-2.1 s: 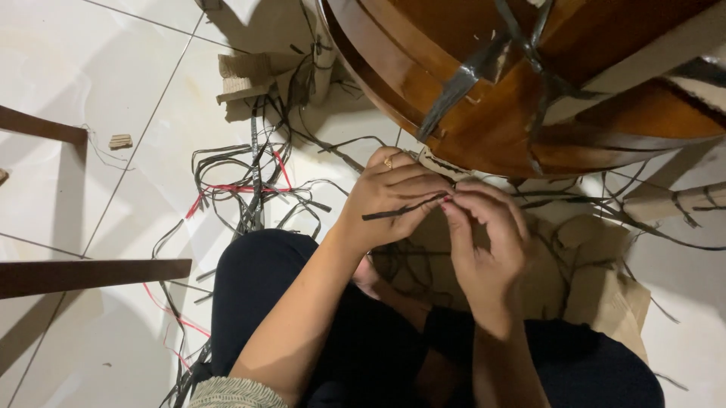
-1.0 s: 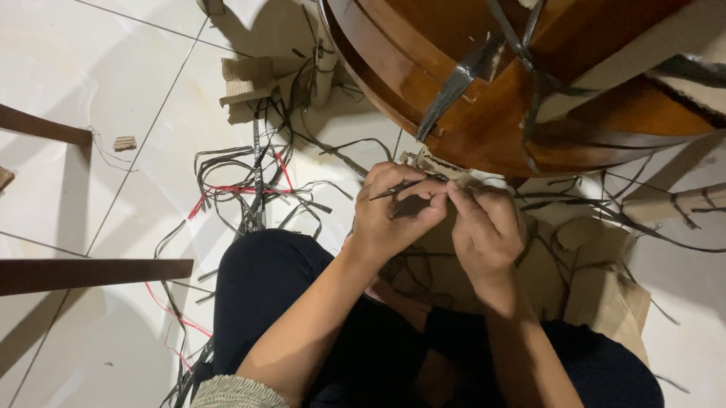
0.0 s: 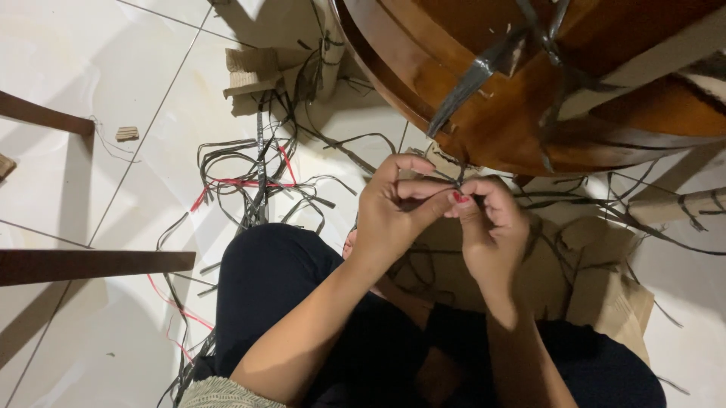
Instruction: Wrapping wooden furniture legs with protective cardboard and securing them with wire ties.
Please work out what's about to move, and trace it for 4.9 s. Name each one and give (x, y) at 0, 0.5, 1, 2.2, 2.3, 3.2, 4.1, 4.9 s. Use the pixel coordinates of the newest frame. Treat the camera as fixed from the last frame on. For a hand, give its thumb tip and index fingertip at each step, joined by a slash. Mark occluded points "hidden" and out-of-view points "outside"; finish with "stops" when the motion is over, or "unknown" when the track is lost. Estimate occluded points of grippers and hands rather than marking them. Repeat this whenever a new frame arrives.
black plastic tie strip: (457, 184) (446, 180) (443, 183) (440, 177) stops
black plastic tie strip: hidden hidden hidden (476, 228) (476, 228) (459, 243) (379, 163) (325, 186)
left hand: (456, 194)/(435, 169) (439, 184)/(413, 166) (413, 174)/(394, 176) (416, 250)/(441, 266) (408, 271)/(436, 276) (369, 244)/(380, 245) (378, 164)/(386, 160) (324, 162)/(331, 180)
right hand: (461, 192)/(457, 191) (445, 186)/(447, 187) (463, 178)/(459, 187) (490, 226)/(487, 216) (461, 235)/(461, 227) (464, 222)/(462, 220) (445, 173)/(440, 166) (436, 188)/(431, 183)

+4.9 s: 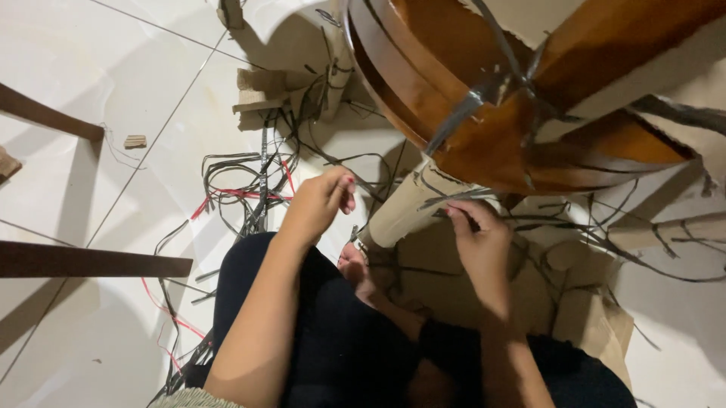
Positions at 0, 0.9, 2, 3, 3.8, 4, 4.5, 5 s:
black plastic tie strip: (391, 187) (399, 217) (477, 210) (463, 212) (467, 201) (486, 204) (484, 197) (472, 201)
left hand: (352, 178)/(356, 195) (404, 239)/(392, 242) (428, 241)/(440, 228) (436, 221)/(434, 208) (427, 228)/(431, 229) (423, 229)/(429, 234) (403, 206)/(413, 222) (393, 197)/(395, 208)
right hand: (453, 210)/(448, 205) (395, 234)/(407, 206) (426, 290)/(436, 297) (445, 237)/(437, 231) (449, 236)/(442, 229) (453, 235)/(451, 237) (435, 257)/(427, 264) (477, 228)/(469, 233)

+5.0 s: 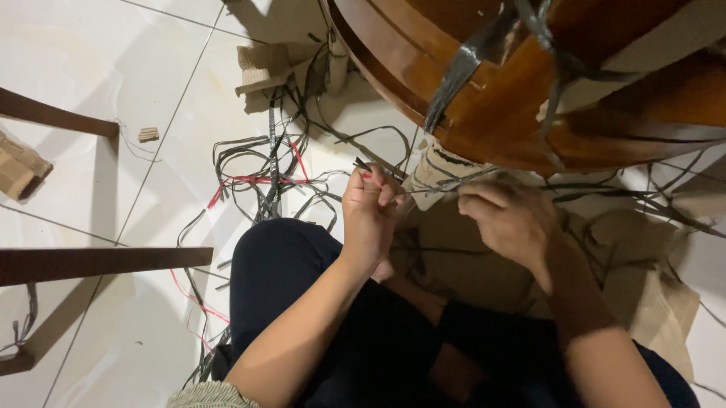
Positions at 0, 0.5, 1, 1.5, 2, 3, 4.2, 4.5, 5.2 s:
black plastic tie strip: (411, 188) (415, 185) (421, 193) (440, 196) (433, 195) (431, 194) (426, 196) (425, 194) (437, 188)
left hand: (375, 172)/(378, 184) (380, 193)/(377, 194) (418, 196)/(414, 195) (433, 198)/(436, 192) (429, 197)/(431, 195) (402, 203)/(415, 185) (424, 201)/(397, 183) (418, 195)/(395, 182) (406, 187)/(385, 189)
right hand: (473, 195)/(464, 201) (456, 185)/(451, 200) (444, 190)/(439, 202) (453, 220)/(446, 227) (447, 205)/(439, 203) (441, 209)/(435, 199) (428, 201)/(427, 199) (434, 198)/(434, 198) (475, 182)/(476, 186)

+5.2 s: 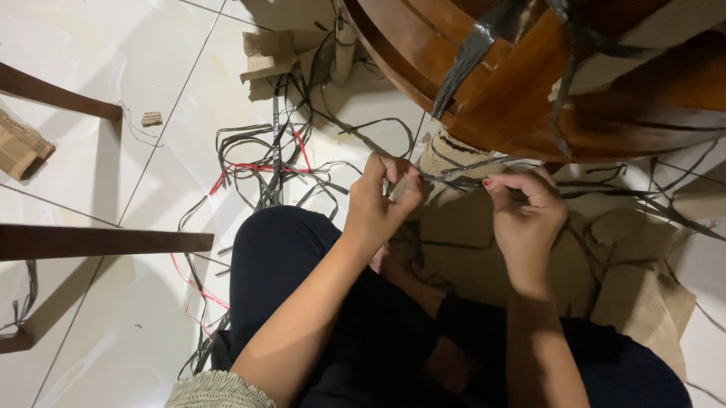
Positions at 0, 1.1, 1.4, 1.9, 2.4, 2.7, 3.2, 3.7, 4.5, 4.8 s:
black plastic tie strip: hidden (403, 231) (393, 231) (417, 226) (421, 225) (417, 214) (411, 215) (437, 210) (395, 151) (404, 162)
left hand: (415, 179)/(395, 181) (385, 231)/(380, 218) (378, 223)/(378, 217) (414, 227)/(413, 215) (398, 206)/(404, 204) (377, 189)/(384, 185) (404, 211)/(400, 202) (380, 204)/(386, 197) (399, 163)/(400, 156) (373, 155)/(388, 149)
right hand: (487, 176)/(487, 180) (413, 231)/(423, 229) (402, 238)/(399, 228) (428, 233)/(427, 227) (433, 249)/(431, 239) (468, 252)/(459, 241) (416, 240)/(412, 217) (479, 222)/(488, 217) (451, 167)/(447, 158) (447, 175)/(448, 164)

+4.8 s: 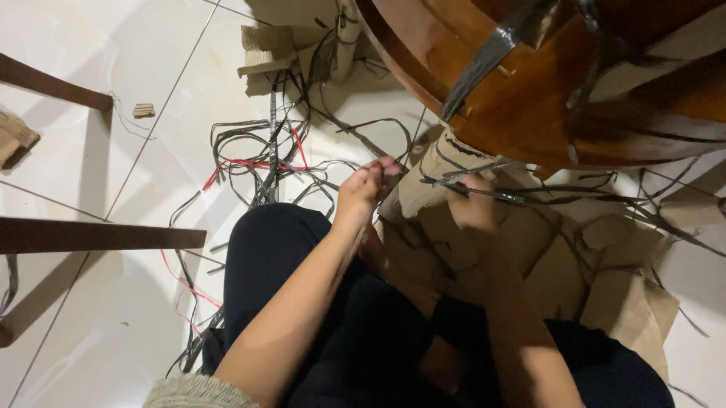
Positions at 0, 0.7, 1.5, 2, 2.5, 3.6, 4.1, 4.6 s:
black plastic tie strip: (406, 172) (429, 212) (426, 212) (426, 209) (424, 213) (414, 203) (412, 204) (409, 197)
left hand: (378, 165)/(392, 159) (426, 207)/(431, 203) (426, 212)/(422, 215) (420, 225)/(423, 223) (423, 219)/(424, 220) (403, 194)/(413, 201) (386, 183)/(404, 194) (368, 178)/(379, 191)
right hand: (448, 186)/(449, 175) (440, 228)/(439, 227) (432, 211)/(427, 207) (434, 208)/(427, 205) (427, 215)/(437, 204) (441, 203)/(427, 207) (421, 246)/(426, 245) (449, 209)/(450, 199)

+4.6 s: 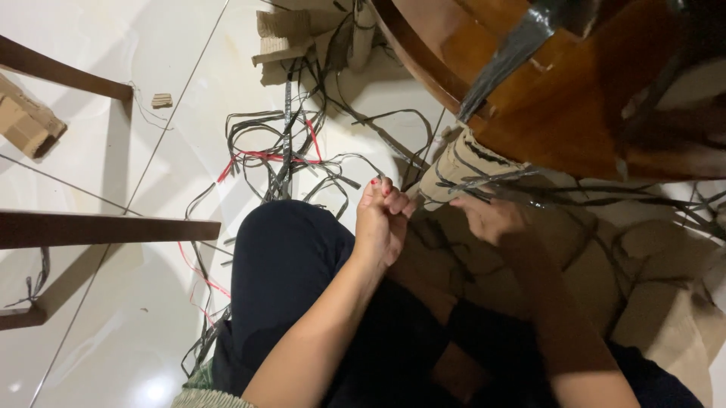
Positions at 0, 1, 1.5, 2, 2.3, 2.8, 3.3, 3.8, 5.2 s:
black plastic tie strip: (417, 196) (445, 205) (434, 216) (431, 212) (432, 211) (432, 205) (432, 207) (435, 210) (422, 192)
left hand: (372, 177)/(383, 192) (436, 206)/(435, 202) (440, 207)/(435, 200) (437, 208)/(431, 200) (433, 208)/(428, 200) (430, 206)/(430, 202) (429, 215)/(427, 209) (427, 217)/(431, 209) (412, 210)/(397, 178)
right hand: (460, 209)/(462, 198) (455, 235)/(457, 229) (412, 257)/(417, 260) (442, 203)/(438, 221) (431, 214)/(433, 220) (431, 206)/(437, 200) (436, 207)/(445, 199) (440, 208)/(450, 197) (467, 238)/(475, 235)

